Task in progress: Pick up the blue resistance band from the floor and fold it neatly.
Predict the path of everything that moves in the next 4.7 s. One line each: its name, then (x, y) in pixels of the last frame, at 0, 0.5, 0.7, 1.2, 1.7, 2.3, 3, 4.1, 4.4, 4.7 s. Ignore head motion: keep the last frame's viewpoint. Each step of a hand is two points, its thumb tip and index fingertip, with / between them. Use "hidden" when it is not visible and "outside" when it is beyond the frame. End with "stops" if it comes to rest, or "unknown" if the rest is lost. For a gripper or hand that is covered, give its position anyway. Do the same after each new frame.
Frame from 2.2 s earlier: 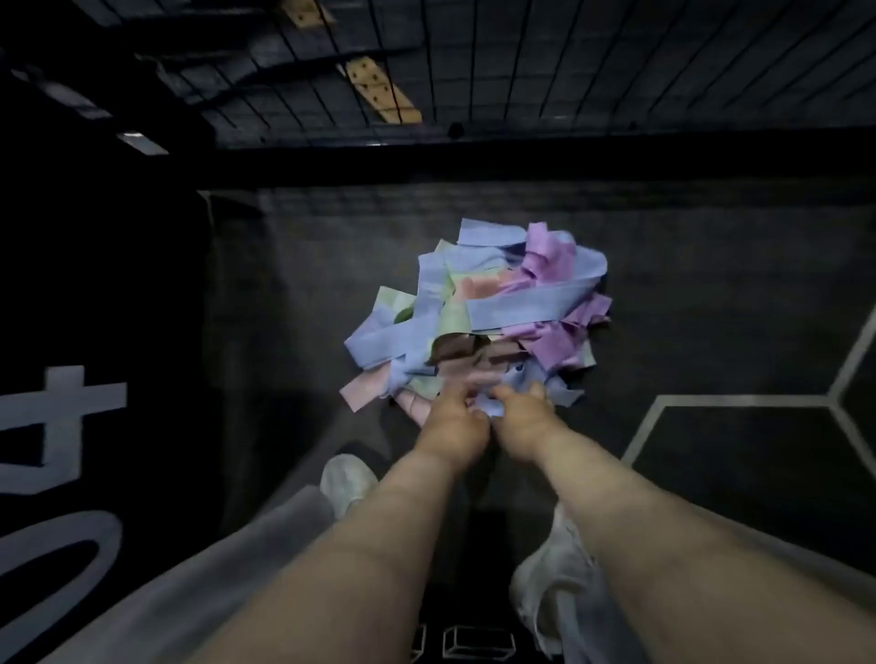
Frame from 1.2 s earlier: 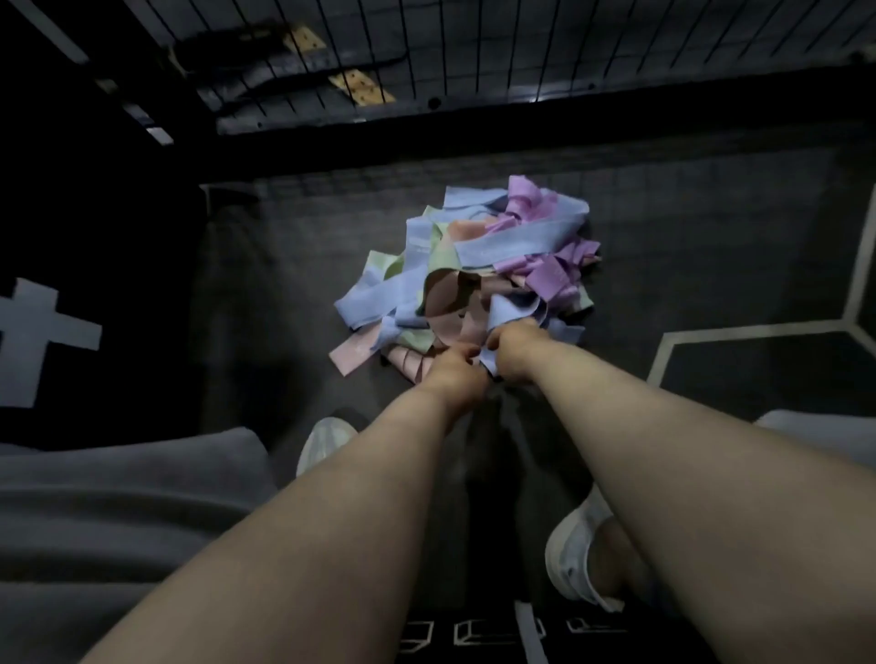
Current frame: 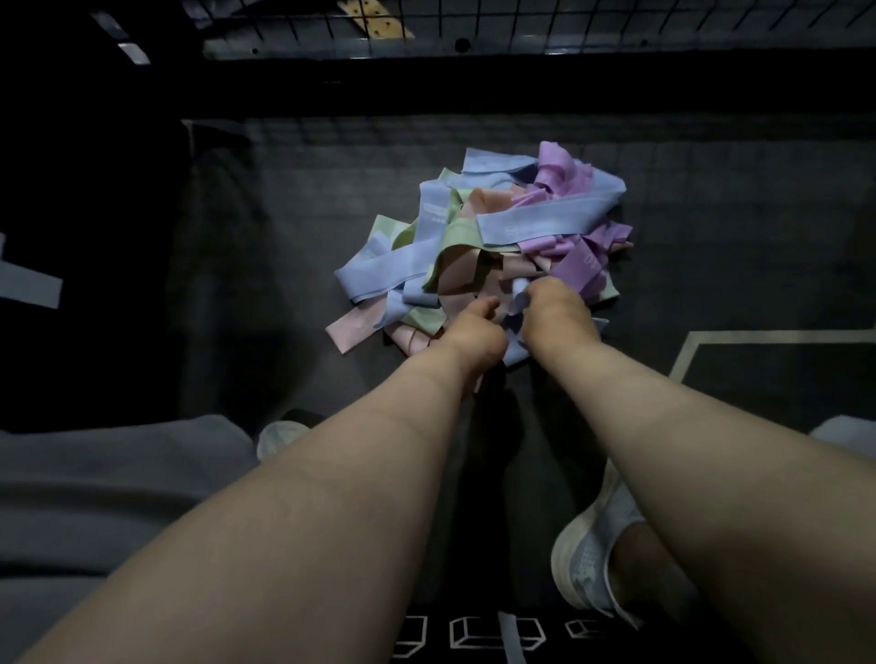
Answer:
blue resistance band: (519, 312) (526, 315) (526, 334) (513, 294) (506, 274) (614, 248) hidden (478, 448) (475, 466) (476, 468)
left hand: (495, 348)/(496, 309) (495, 355)/(488, 320) (525, 337)/(514, 298) (518, 257)/(506, 210) (413, 78)/(478, 155) unknown
right hand: (523, 319)/(529, 301) (512, 364)/(521, 336) (518, 318)/(519, 304) (547, 216)/(537, 211) (574, 251)/(590, 283) unknown

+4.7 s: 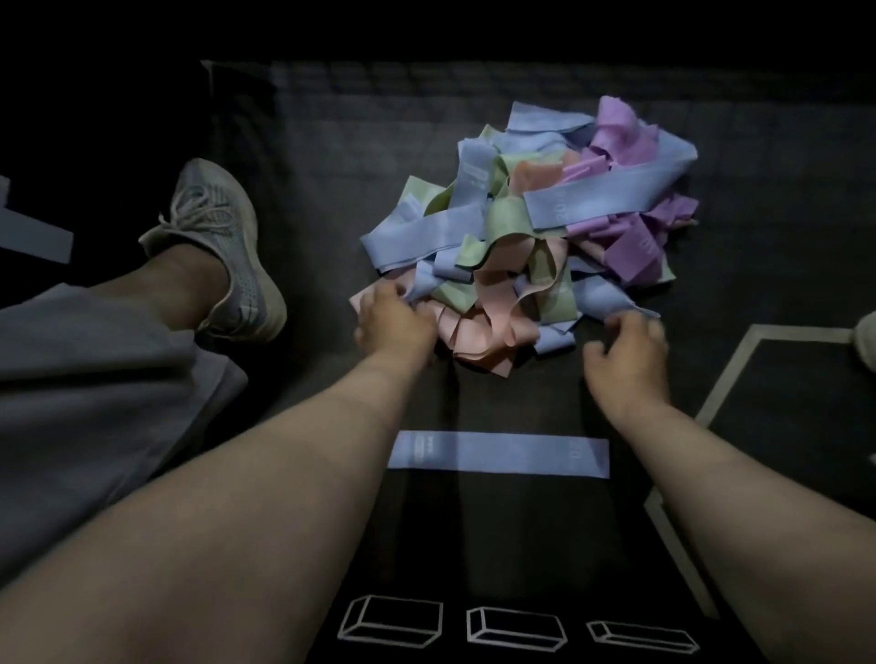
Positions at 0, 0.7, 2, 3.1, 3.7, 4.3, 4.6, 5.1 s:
blue resistance band: (605, 194) (623, 193) (755, 85) (499, 451) (496, 453) (504, 430) (504, 416) (512, 423)
left hand: (423, 304)/(403, 291) (537, 215)/(538, 198) (497, 261)/(515, 222) (380, 445)/(385, 441) (388, 435)/(385, 434) (405, 421)/(401, 421) (409, 404)/(404, 399) (443, 367)/(425, 350)
right hand: (595, 342)/(608, 320) (568, 237)/(568, 197) outside (597, 445)/(604, 442) (599, 445)/(606, 444) (606, 430)/(607, 436) (608, 422)/(604, 405) (550, 371)/(540, 355)

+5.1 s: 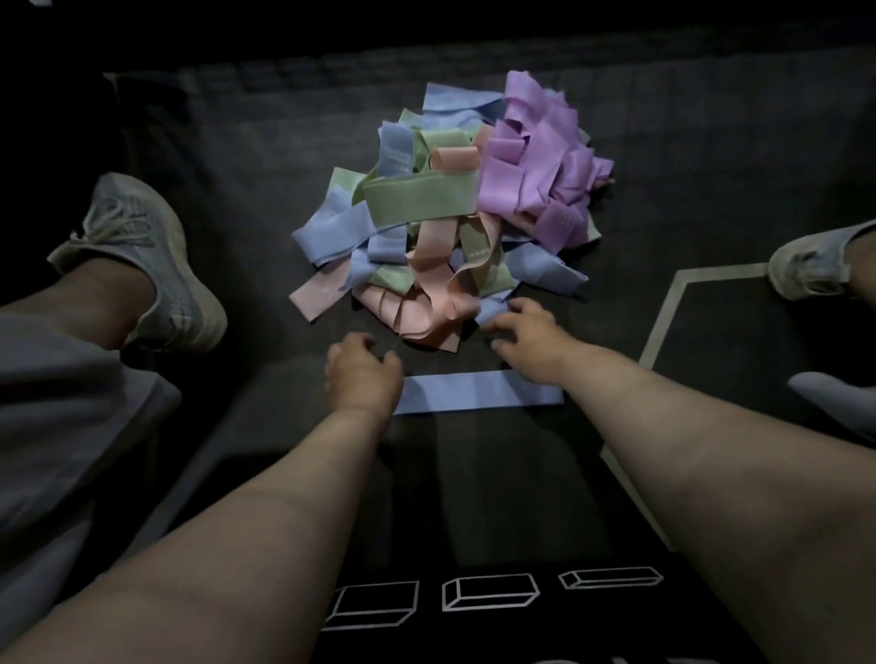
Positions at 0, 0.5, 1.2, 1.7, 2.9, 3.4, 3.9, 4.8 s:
blue resistance band: (493, 309) (497, 246) (441, 153) outside (541, 182) (465, 383) (461, 389) (459, 390)
left hand: (389, 351)/(371, 338) (475, 229)/(495, 244) (402, 180)/outside (421, 203)/outside (41, 51)/(124, 128) (317, 381)/(325, 378) (349, 393)/(350, 387) (370, 408)/(366, 370)
right hand: (495, 341)/(485, 328) (498, 223)/(497, 206) outside unknown

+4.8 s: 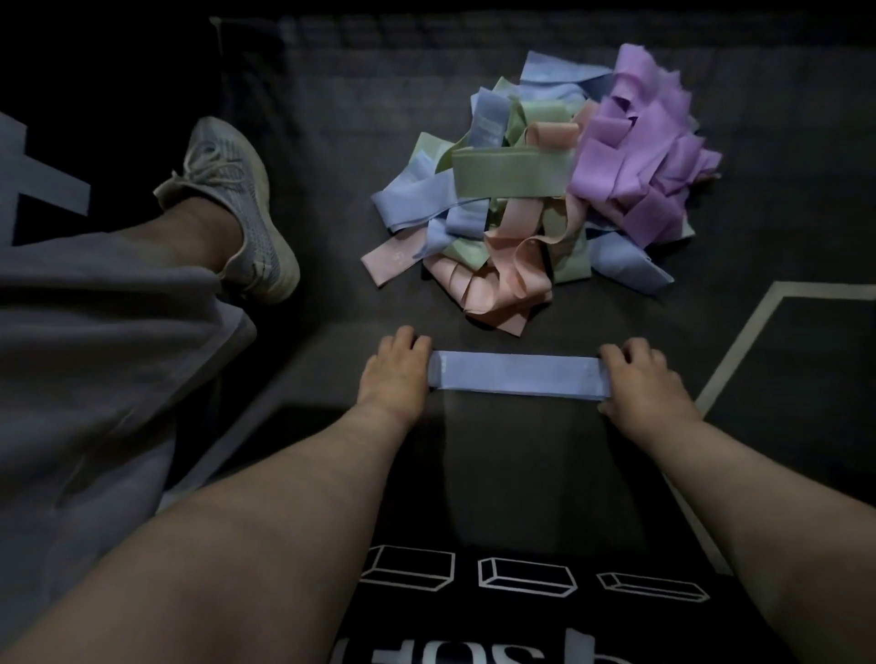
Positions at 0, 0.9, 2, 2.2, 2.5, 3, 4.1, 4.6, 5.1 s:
blue resistance band: (487, 122) (487, 122) (560, 27) outside outside outside outside (770, 289) (578, 355)
left hand: (427, 379)/(427, 341) (483, 213)/(441, 209) outside (542, 116)/(578, 22) outside outside outside (488, 265)/(502, 76) (686, 203)/(716, 175)
right hand: (602, 402)/(604, 354) (529, 261)/(531, 244) outside outside unknown

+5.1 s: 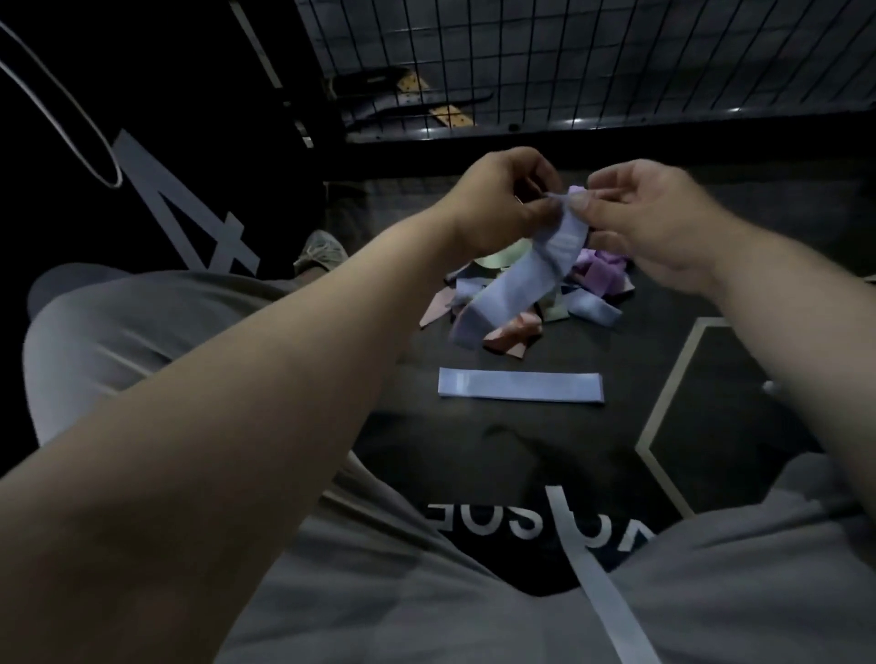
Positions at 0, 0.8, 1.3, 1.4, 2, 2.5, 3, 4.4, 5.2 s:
blue resistance band: (527, 278) (519, 334) (521, 382) (520, 382) (531, 386) (525, 383) (518, 385) stops
blue resistance band: (453, 267) (453, 267) (453, 267) (453, 267) (453, 267) (453, 267) (453, 267) (593, 108) (619, 140)
left hand: (547, 210)/(547, 198) (424, 317)/(429, 321) (436, 382)/(436, 382) (437, 387)/(439, 383) (457, 395)/(462, 361) (462, 380)/(446, 349) (463, 288)/(456, 293) (482, 158)/(485, 143) (527, 101)/(543, 95)
right hand: (570, 201)/(584, 185) (591, 347)/(589, 338) (584, 382)/(592, 378) (584, 387)/(591, 382) (594, 403)/(591, 376) (579, 401)/(589, 362) (565, 323)/(571, 307) outside (697, 25)/(603, 66)

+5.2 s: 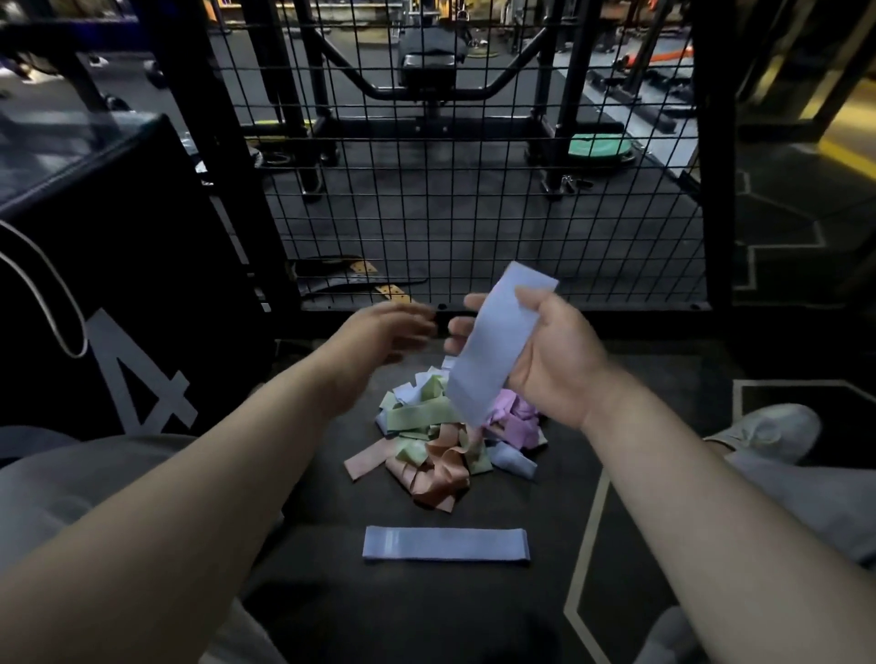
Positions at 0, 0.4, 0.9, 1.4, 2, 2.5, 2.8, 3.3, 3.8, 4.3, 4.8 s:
blue resistance band: (495, 342) (470, 417) (439, 373) (472, 359) (475, 396) (461, 399) (455, 415) (433, 491) (447, 540) (446, 548) (451, 550)
left hand: (425, 322)/(438, 316) (479, 325)/(471, 343) (336, 293)/(344, 309) (376, 394)/(371, 379) (372, 411)/(379, 383) (428, 374)/(432, 361) (439, 360)/(430, 366) (352, 447)/(354, 444) (367, 525)/(360, 535) (373, 533)/(361, 531) (380, 553)/(381, 519)
right hand: (518, 294)/(468, 309) (453, 354)/(440, 371) (506, 429)/(500, 414) (568, 339)/(562, 356) (533, 341)/(542, 309) (469, 366)/(460, 355) (439, 387)/(446, 375) (482, 512)/(485, 512) (513, 532)/(517, 520) (510, 545)/(517, 530) (511, 562)/(509, 525)

